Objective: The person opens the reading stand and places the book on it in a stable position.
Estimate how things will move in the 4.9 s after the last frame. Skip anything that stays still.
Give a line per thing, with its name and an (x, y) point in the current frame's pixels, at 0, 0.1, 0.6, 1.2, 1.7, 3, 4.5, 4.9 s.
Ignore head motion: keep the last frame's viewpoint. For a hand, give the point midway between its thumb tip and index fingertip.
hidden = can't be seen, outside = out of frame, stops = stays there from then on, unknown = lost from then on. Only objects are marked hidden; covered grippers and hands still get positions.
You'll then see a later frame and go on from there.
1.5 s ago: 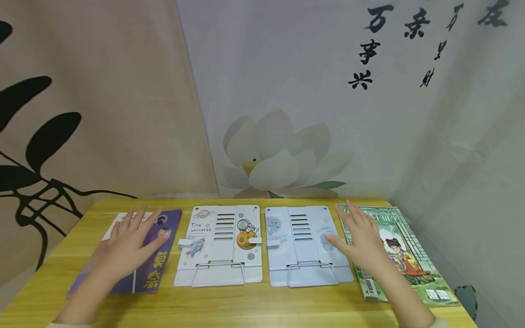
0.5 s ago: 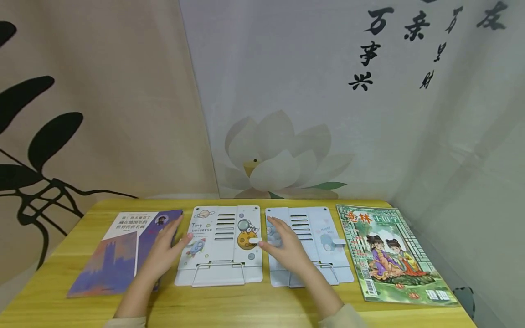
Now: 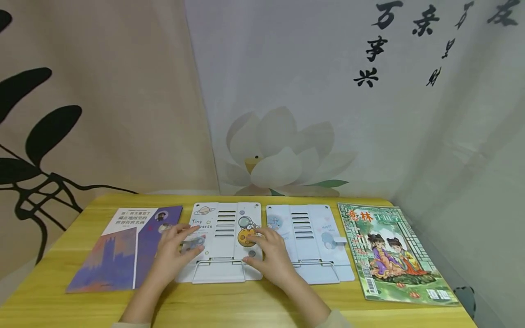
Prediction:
white reading stand with astronaut print: (223, 241) (223, 241) (222, 241) (222, 242) (221, 242) (222, 242) (218, 232) (214, 234)
left hand: (198, 237) (200, 243) (198, 262) (200, 262) (197, 264) (188, 218) (181, 200) (184, 197)
right hand: (240, 248) (238, 252) (234, 267) (235, 265) (234, 269) (254, 221) (255, 208) (250, 215)

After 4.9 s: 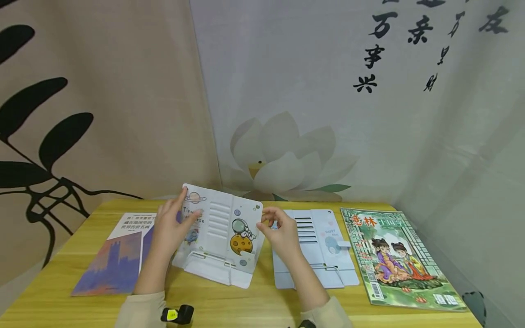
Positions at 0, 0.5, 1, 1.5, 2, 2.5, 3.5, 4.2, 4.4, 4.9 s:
white reading stand with astronaut print: (218, 236) (214, 235) (211, 241) (208, 243) (212, 243) (209, 242) (214, 242) (227, 244) (231, 245) (231, 246)
left hand: (189, 200) (191, 195) (199, 196) (197, 199) (195, 200) unknown
right hand: (254, 218) (234, 235) (215, 244) (211, 244) (239, 253) (237, 261) (240, 256) stops

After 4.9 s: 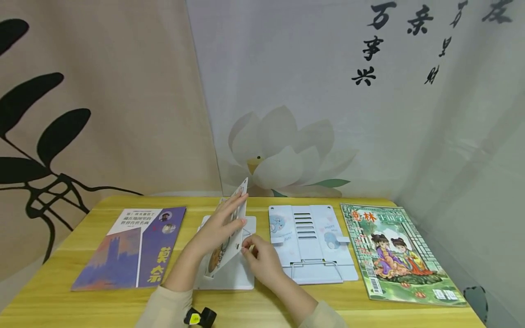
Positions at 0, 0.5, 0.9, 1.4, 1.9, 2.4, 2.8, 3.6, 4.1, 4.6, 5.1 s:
white reading stand with astronaut print: (229, 241) (228, 236) (227, 235) (221, 238) (216, 243) (215, 246) (218, 245) (221, 228) stops
left hand: (241, 206) (234, 184) (242, 181) (231, 180) (213, 183) (191, 194) (186, 198) (186, 188) (185, 189) (175, 203) (142, 221)
right hand: (237, 248) (243, 236) (227, 244) (229, 242) (239, 236) (251, 220) (254, 208) (251, 188) (253, 197) (241, 210) (205, 229)

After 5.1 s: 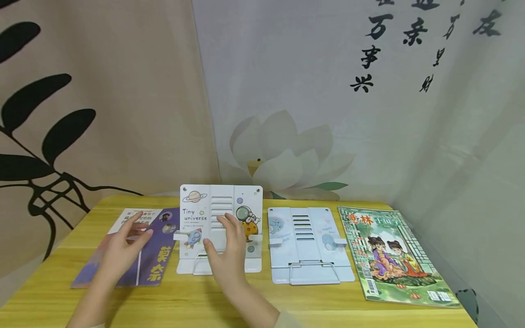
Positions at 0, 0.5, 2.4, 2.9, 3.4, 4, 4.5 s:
purple and white art book: (136, 251) (136, 251) (123, 257) (118, 256) (113, 256) (120, 254) (130, 239)
left hand: (143, 220) (106, 235) (91, 258) (85, 259) (75, 263) (78, 259) (85, 244)
right hand: (206, 228) (178, 249) (154, 274) (152, 277) (149, 277) (159, 266) (170, 248)

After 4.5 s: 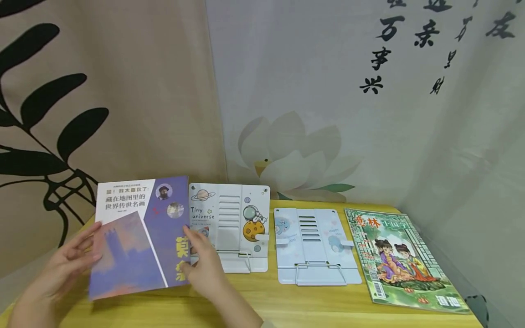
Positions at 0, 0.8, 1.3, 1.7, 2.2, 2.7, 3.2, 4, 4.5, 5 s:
purple and white art book: (141, 235) (176, 213) (205, 199) (219, 190) (225, 187) (229, 189) (228, 198) (227, 209) (225, 219) (225, 221)
left hand: (97, 239) (132, 216) (164, 199) (180, 188) (186, 185) (191, 186) (192, 191) (193, 195) stops
right hand: (178, 245) (215, 217) (239, 208) (252, 201) (259, 200) (260, 202) (257, 205) (255, 209) stops

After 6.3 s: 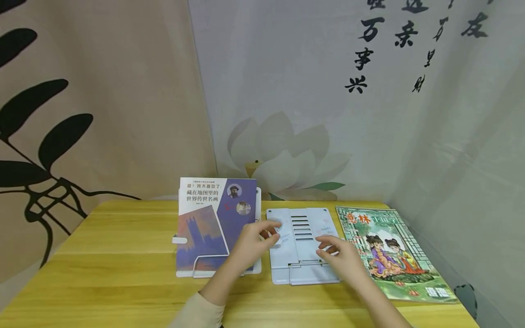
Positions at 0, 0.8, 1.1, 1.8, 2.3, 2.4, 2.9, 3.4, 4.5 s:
left hand: (276, 231) (290, 262) (287, 271) (287, 267) (292, 269) (292, 269) (291, 259) (285, 236) (281, 235)
right hand: (311, 245) (323, 265) (324, 266) (324, 265) (325, 267) (325, 267) (327, 259) (332, 239) (326, 236)

